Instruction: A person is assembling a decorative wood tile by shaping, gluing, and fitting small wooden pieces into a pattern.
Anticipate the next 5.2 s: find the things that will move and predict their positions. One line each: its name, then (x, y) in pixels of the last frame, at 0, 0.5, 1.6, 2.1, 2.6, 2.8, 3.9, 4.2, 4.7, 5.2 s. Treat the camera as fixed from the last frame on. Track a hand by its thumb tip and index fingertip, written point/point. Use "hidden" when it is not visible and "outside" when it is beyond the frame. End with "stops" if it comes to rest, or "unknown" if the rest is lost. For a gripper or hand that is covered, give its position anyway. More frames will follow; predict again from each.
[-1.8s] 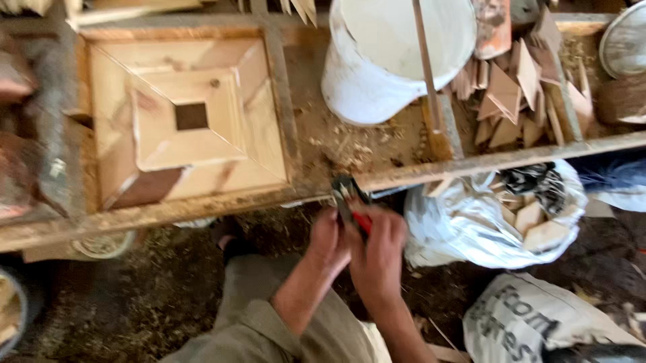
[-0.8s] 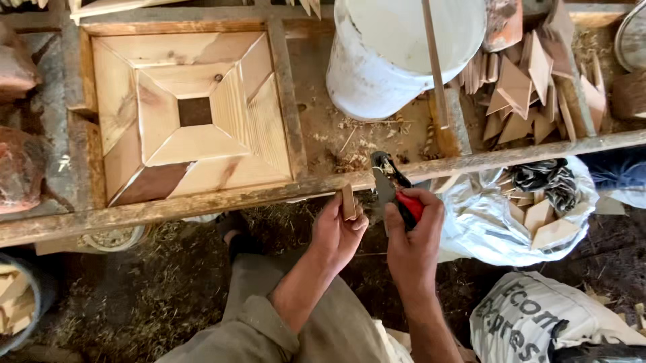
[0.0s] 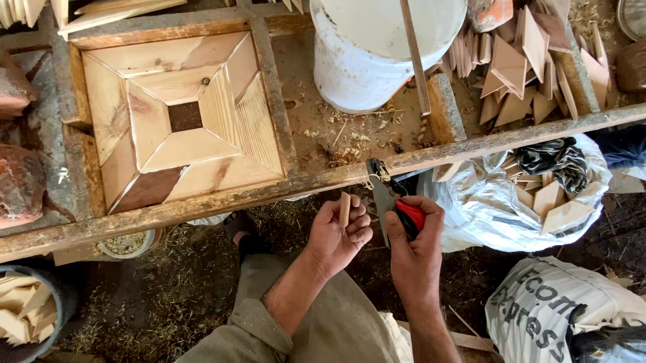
red and black hand plane: (391, 200) (404, 201) (349, 184) (342, 177) (357, 224) (349, 179) (391, 178) (391, 181) (390, 182) (370, 189)
small square wood piece: (344, 210) (355, 213) hidden hidden (341, 192) (342, 192) (347, 198) (349, 201) (340, 202) (341, 206)
left hand: (348, 202)/(355, 206) (340, 212)/(345, 213) (329, 194)/(331, 195) (323, 194)/(321, 198) (326, 194)/(329, 184) (330, 195)/(334, 195) (349, 206)/(343, 200) (340, 206)/(341, 207) (340, 202)/(341, 197) (340, 204)/(335, 197)
right hand: (392, 216)/(408, 201) (405, 219)/(420, 203) (342, 205)/(356, 190) (339, 199)/(351, 185) (353, 246)/(366, 230) (342, 202)/(355, 187) (398, 187)/(412, 176) (398, 187)/(412, 176) (397, 189)/(409, 178) (373, 204)/(386, 189)

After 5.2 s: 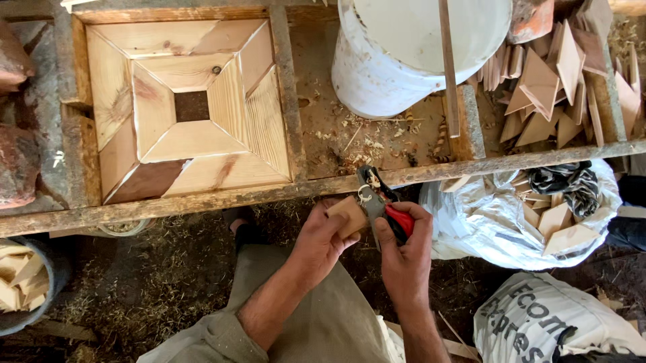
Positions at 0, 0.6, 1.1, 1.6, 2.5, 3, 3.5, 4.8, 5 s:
red and black hand plane: (381, 205) (367, 220) (367, 244) (401, 191) (386, 223) (360, 176) (370, 258) (361, 240) (359, 222)
small square wood piece: (347, 216) (349, 207) (351, 201) (351, 210) (354, 206) (355, 208) (357, 211) hidden hidden
left hand: (347, 214)/(342, 205) (337, 198)/(342, 197) (338, 200)/(342, 200) (350, 214)/(346, 205) (345, 197)/(356, 194) (350, 200)/(368, 195) (349, 207)/(368, 214) (357, 223)/(356, 234) (357, 210)/(374, 208)
right hand: (382, 222)/(397, 207) (363, 242)/(378, 226) (362, 269)/(374, 255) (396, 210)/(416, 195) (379, 247)/(399, 230) (349, 193)/(366, 181) (360, 276)/(375, 269) (353, 254)/(377, 241) (354, 235)/(365, 229)

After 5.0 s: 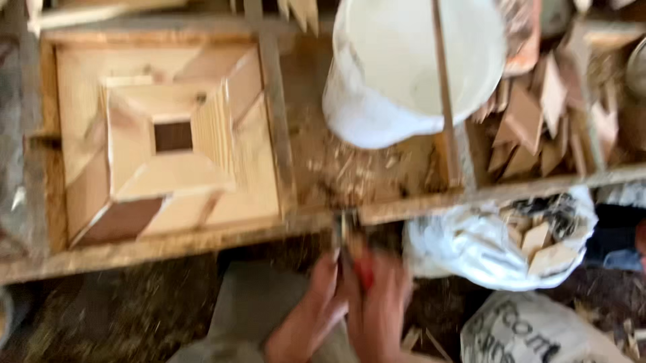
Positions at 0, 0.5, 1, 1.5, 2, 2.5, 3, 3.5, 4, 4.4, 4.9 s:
red and black hand plane: (354, 254) (375, 195) stops
small square wood piece: hidden (346, 243) (325, 266) (168, 127) (169, 139) (178, 133) (174, 127) stops
left hand: (351, 239)/(369, 237) (335, 248)/(333, 233) (313, 297)/(311, 295) (170, 234)/(164, 238) (145, 162)/(138, 145) (153, 148)/(150, 133) (154, 143)/(146, 136) (148, 150)/(150, 138) (150, 145)/(153, 127) (161, 159)/(160, 129) (160, 160)/(162, 132)
right hand: (352, 272)/(362, 265) (371, 193)/(381, 174) (346, 270)/(346, 256) (178, 115)/(182, 111) (185, 130)/(195, 121) (197, 152)/(198, 130) (197, 146)/(199, 144) (177, 132)/(203, 125) (189, 133)/(194, 136) (192, 139)/(200, 133) (185, 144)/(192, 128)

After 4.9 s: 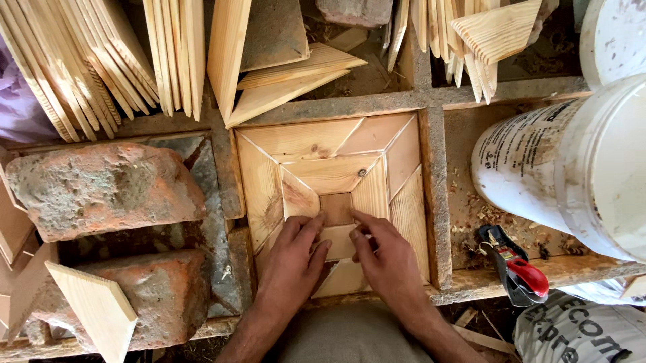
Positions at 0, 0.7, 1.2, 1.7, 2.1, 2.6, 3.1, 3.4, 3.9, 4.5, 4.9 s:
red and black hand plane: (513, 265) (513, 265) (513, 265) (513, 265) (513, 265) (496, 264) (520, 273) (478, 316) (474, 337) (484, 339) (481, 319)
small square wood piece: (336, 209) (338, 208) (338, 207) (338, 208) (338, 210) (411, 324) (470, 309) (470, 304) (470, 297) (470, 289) (459, 306)
left hand: (327, 243)/(323, 211) (331, 251)/(327, 218) (330, 251)/(327, 219) (331, 252)/(324, 218) (325, 245)/(324, 221) (401, 317)/(426, 314) (463, 302)/(470, 311) (457, 293)/(465, 290) (464, 303)/(467, 306) (468, 297)/(471, 300) (468, 291)/(484, 297)
right hand: (354, 235)/(351, 210) (360, 231)/(353, 213) (361, 230)/(354, 214) (355, 232)/(352, 215) (350, 218)/(358, 217) (487, 291)/(497, 287) (548, 337)/(566, 323) outside outside outside (481, 352)/(502, 347)

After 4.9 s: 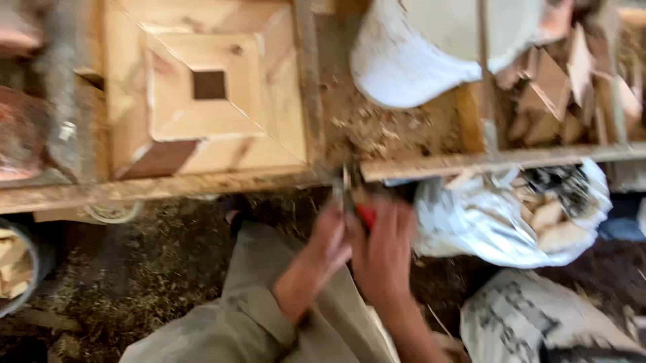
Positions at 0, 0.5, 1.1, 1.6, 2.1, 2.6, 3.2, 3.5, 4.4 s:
red and black hand plane: (354, 202) (382, 145) stops
small square wood piece: (337, 195) (317, 211) (238, 117) (201, 80) (200, 75) (200, 73) (204, 71) (203, 74) (205, 109)
left hand: (351, 189)/(365, 191) (326, 199)/(335, 214) (218, 215)/(213, 229) (169, 150)/(170, 150) (181, 86)/(181, 72) (183, 96)/(189, 72) (180, 114)/(178, 86) (183, 126)/(181, 95) (211, 193)/(205, 172)
right hand: (344, 219)/(363, 208) (320, 202)/(327, 182) (246, 120)/(259, 119) (211, 84)/(221, 83) (214, 89)/(217, 80) (220, 111)/(216, 82) (229, 94)/(227, 84) (217, 91)/(223, 85) (207, 111)/(217, 113)

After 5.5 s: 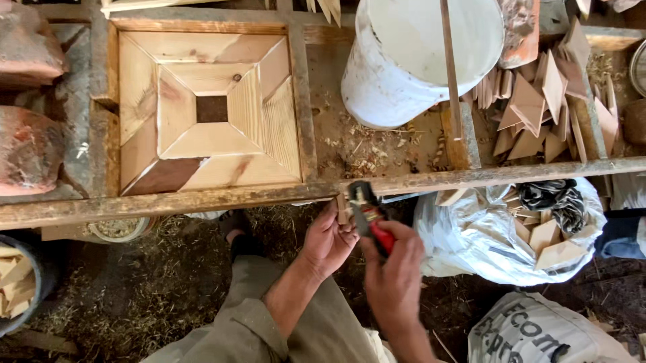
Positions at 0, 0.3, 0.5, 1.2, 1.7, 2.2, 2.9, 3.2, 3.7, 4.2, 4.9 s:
red and black hand plane: (370, 220) (357, 248) (355, 242) (363, 220) (364, 248) (355, 184) (354, 220) (355, 201) (364, 222) (384, 179) (390, 209)
small square wood piece: (342, 210) (342, 205) (340, 204) (345, 204) (348, 204) hidden hidden hidden hidden (355, 214) (348, 216)
left hand: (336, 203)/(347, 204) (347, 209)/(351, 213) (347, 215)/(348, 215) (332, 202)/(339, 210) (334, 203)/(345, 207) (333, 202)/(344, 208) (350, 212)/(357, 214) (340, 200)/(351, 202) (335, 198)/(344, 201) (352, 211)/(352, 201) (345, 215)/(347, 211)
right hand: (366, 242)/(385, 227) (354, 260)/(368, 246) (350, 267)/(366, 251) (356, 240)/(373, 225) (356, 269)/(371, 256) (347, 197)/(368, 184) (347, 238)/(359, 224) (344, 218)/(362, 205) (354, 242)/(369, 229) (379, 186)/(392, 173) (393, 213)/(396, 206)

